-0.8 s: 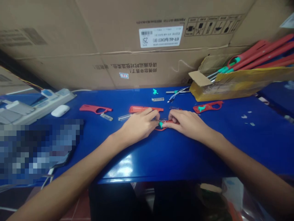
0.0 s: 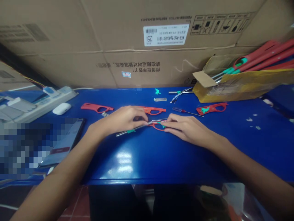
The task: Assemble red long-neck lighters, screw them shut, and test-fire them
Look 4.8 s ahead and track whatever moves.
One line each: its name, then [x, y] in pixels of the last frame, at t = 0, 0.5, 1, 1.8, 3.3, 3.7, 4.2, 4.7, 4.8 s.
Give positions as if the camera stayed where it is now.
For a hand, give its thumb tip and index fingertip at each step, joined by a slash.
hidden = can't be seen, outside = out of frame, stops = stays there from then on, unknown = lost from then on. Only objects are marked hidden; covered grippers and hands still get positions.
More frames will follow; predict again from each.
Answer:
left hand: [148, 124]/[149, 123] [148, 124]/[148, 125] [149, 125]/[150, 124] [150, 123]/[159, 125] [154, 123]/[161, 125] [154, 124]/[160, 126] [152, 128]/[157, 127] [136, 100]/[137, 98] [132, 97]/[133, 95]
right hand: [166, 131]/[161, 127] [165, 130]/[160, 127] [170, 122]/[167, 122] [168, 122]/[170, 123] [168, 123]/[164, 125] [170, 125]/[165, 126] [196, 96]/[191, 93] [185, 103]/[180, 102] [177, 108]/[172, 105]

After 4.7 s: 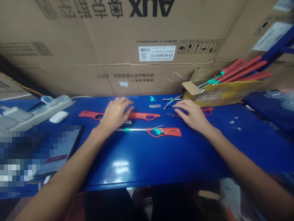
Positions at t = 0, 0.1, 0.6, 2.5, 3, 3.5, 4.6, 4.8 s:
clear lighter fuel tank: [127, 122] [127, 122] [127, 122] [98, 85] [156, 122] [165, 144] [158, 123] [158, 123]
small white valve lever: hidden hidden hidden [236, 118] [191, 105] [181, 98] [164, 121] [164, 121]
left hand: [133, 107]/[134, 105] [129, 104]/[130, 103] [128, 108]/[119, 115] [104, 87]/[103, 87] [158, 125]/[153, 120] [164, 145]/[165, 143] [160, 125]/[159, 122] [160, 125]/[159, 123]
right hand: [177, 109]/[172, 107] [170, 113]/[166, 110] [175, 109]/[172, 109] [237, 117]/[239, 118] [190, 107]/[190, 107] [187, 94]/[191, 96] [166, 119]/[166, 121] [166, 120]/[165, 122]

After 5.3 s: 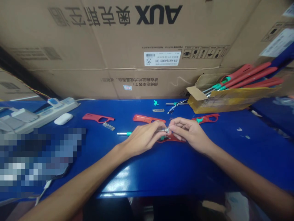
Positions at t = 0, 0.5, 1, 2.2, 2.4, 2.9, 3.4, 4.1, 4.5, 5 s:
clear lighter fuel tank: [163, 130] [163, 131] [166, 131] [167, 137] [168, 137] [169, 130] [176, 124] [178, 134] [175, 128] [169, 129]
left hand: [165, 133]/[164, 131] [165, 133]/[164, 130] [166, 133]/[165, 129] [167, 140]/[173, 134] [167, 140]/[174, 134] [166, 134]/[168, 132] [168, 134]/[166, 121] [161, 131]/[159, 129] [160, 132]/[160, 133] [159, 130]/[161, 131]
right hand: [170, 127]/[170, 130] [170, 128]/[170, 131] [171, 129]/[173, 137] [175, 127]/[168, 127] [174, 133]/[160, 126] [169, 134]/[161, 132] [178, 127]/[171, 126] [179, 136]/[175, 136] [174, 132]/[171, 130] [169, 132]/[164, 129]

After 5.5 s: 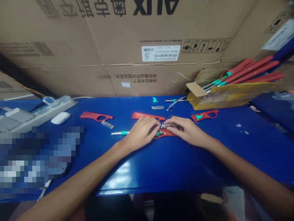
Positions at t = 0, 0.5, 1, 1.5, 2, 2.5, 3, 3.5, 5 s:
left hand: [160, 127]/[160, 129] [159, 127]/[160, 129] [159, 128]/[159, 129] [159, 129]/[159, 130] [159, 129]/[160, 130] [155, 126]/[153, 124] [157, 143]/[154, 132] [156, 141]/[156, 132] [157, 141]/[156, 133]
right hand: [168, 129]/[163, 126] [168, 128]/[163, 126] [169, 129]/[162, 126] [168, 132]/[160, 128] [168, 132]/[160, 130] [169, 130]/[165, 127] [169, 131]/[167, 129] [169, 131]/[167, 130] [171, 132]/[161, 134]

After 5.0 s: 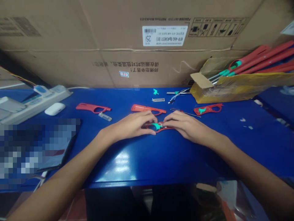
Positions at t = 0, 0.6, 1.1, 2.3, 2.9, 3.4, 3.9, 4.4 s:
red lighter cover shell: [148, 110] [148, 110] [148, 110] [141, 100] [144, 103] [155, 111] [168, 111] [167, 111]
clear lighter fuel tank: [167, 125] [168, 123] [171, 122] [174, 122] stops
green plastic trigger piece: [202, 110] [202, 110] [202, 110] [200, 110] [200, 99] [185, 96] stops
left hand: [157, 134]/[156, 126] [157, 134]/[156, 122] [151, 119]/[153, 114] [146, 109]/[142, 88] [152, 111]/[131, 75] [165, 119]/[154, 104] [148, 111]/[150, 108] [150, 113]/[149, 113]
right hand: [172, 125]/[162, 127] [172, 125]/[164, 124] [176, 121]/[170, 119] [198, 110]/[195, 109] [198, 102]/[196, 96] [165, 123]/[161, 105] [177, 117]/[172, 108] [178, 115]/[172, 107]

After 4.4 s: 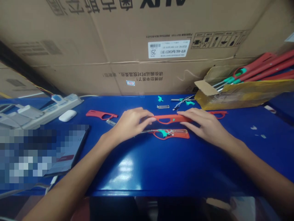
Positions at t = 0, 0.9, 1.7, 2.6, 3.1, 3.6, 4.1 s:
open red lighter body with green trigger and metal neck: [168, 134] [169, 137] [168, 134] [170, 133] [169, 135] [170, 134] [176, 145]
red lighter cover shell: [172, 118] [175, 134] [173, 132] [194, 118] [200, 120] stops
left hand: [155, 120]/[154, 120] [151, 132]/[153, 133] [155, 134]/[154, 131] [165, 142]/[164, 131] [166, 143]/[162, 133] [167, 141]/[162, 134] [168, 152]/[166, 144]
right hand: [183, 123]/[176, 114] [185, 139]/[174, 131] [183, 137]/[174, 130] [189, 126]/[184, 124] [174, 138]/[167, 134] [171, 140]/[168, 134] [201, 126]/[200, 117]

